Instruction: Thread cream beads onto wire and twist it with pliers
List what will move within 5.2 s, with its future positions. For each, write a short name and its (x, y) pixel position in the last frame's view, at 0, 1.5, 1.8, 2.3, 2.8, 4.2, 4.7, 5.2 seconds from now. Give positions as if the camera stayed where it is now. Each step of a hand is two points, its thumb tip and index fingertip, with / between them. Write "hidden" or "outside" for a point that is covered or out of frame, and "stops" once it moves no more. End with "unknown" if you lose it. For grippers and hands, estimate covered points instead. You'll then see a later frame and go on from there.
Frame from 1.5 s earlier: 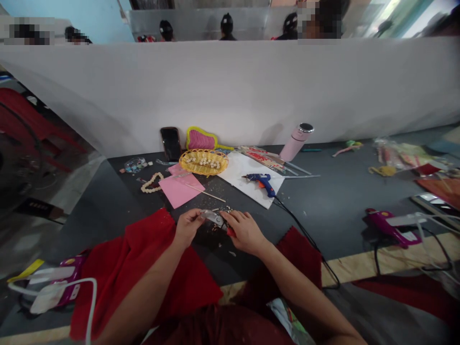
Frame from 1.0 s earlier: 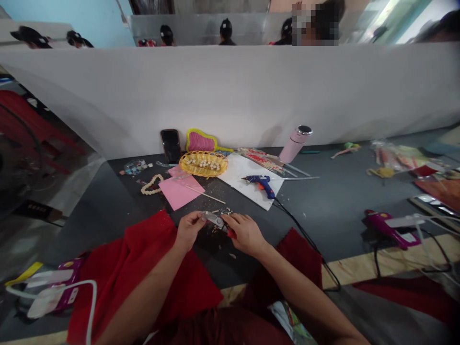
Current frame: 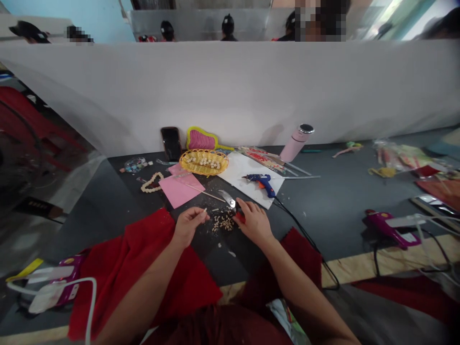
short thin pale stick: (204, 212) (217, 218) stops
left hand: (206, 214)/(207, 214) (214, 221)/(216, 220) (215, 221)/(218, 220) (215, 222)/(218, 222) (215, 222)/(218, 219) (216, 224)/(219, 225) (215, 223)/(219, 225) (215, 221)/(218, 220)
right hand: (237, 216)/(238, 199) (223, 221)/(219, 219) (224, 221)/(219, 221) (224, 221)/(223, 224) stops

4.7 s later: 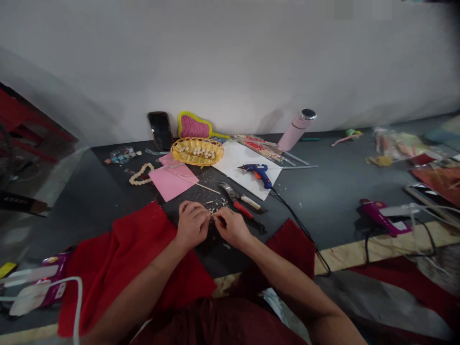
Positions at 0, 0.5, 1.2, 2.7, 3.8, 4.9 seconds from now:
red-handled cutting pliers: (236, 199) (236, 199) (236, 199) (244, 192) (216, 207) (216, 206)
short thin pale stick: (212, 215) (212, 214) (213, 212) (206, 203) (191, 192) (191, 191)
left hand: (209, 216)/(213, 218) (209, 215)/(212, 213) (208, 215)/(213, 212) (202, 208)/(203, 208) (192, 195)/(194, 194) (192, 194)/(194, 196)
right hand: (218, 218)/(215, 221) (218, 217)/(214, 218) (218, 214)/(214, 215) (243, 200)/(245, 203) (224, 217)/(219, 211) (223, 217)/(218, 212)

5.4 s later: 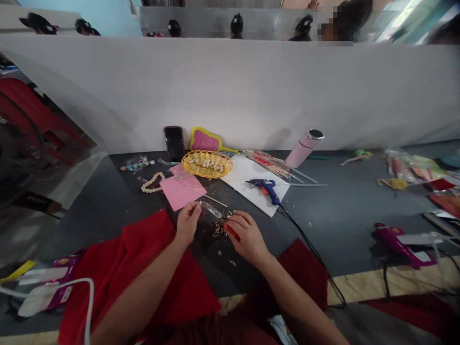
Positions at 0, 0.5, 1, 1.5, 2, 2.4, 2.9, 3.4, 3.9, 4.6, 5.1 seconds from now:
short thin pale stick: (200, 203) (202, 205) (202, 205) (202, 205) (202, 206) (202, 206) (202, 206) (205, 209) stops
left hand: (201, 206)/(202, 208) (203, 207)/(203, 210) (203, 208)/(204, 210) (203, 209)/(204, 211) (204, 209)/(204, 211) (203, 210)/(202, 210) (203, 210)/(202, 210) (206, 212)/(206, 211) (206, 213)/(206, 213) (207, 213)/(208, 216) (209, 214)/(210, 217)
right hand: (229, 231)/(224, 225) (229, 230)/(224, 226) (229, 232)/(225, 226) (229, 233)/(225, 226) (229, 232)/(225, 228) (229, 232)/(226, 228) (231, 232)/(225, 227) (233, 234)/(227, 216) (234, 235)/(227, 218) (234, 236)/(226, 220) (238, 235)/(228, 217)

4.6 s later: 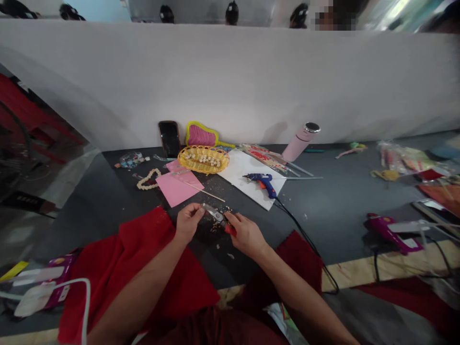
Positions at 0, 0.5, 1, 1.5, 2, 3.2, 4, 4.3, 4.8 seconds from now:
right hand: (232, 230)/(224, 215) (236, 229)/(226, 212) (233, 229)/(225, 212) (234, 230)/(225, 213) (232, 229)/(224, 212) (232, 229)/(224, 211) (230, 228)/(225, 224) (230, 229)/(225, 224) (230, 231)/(227, 230)

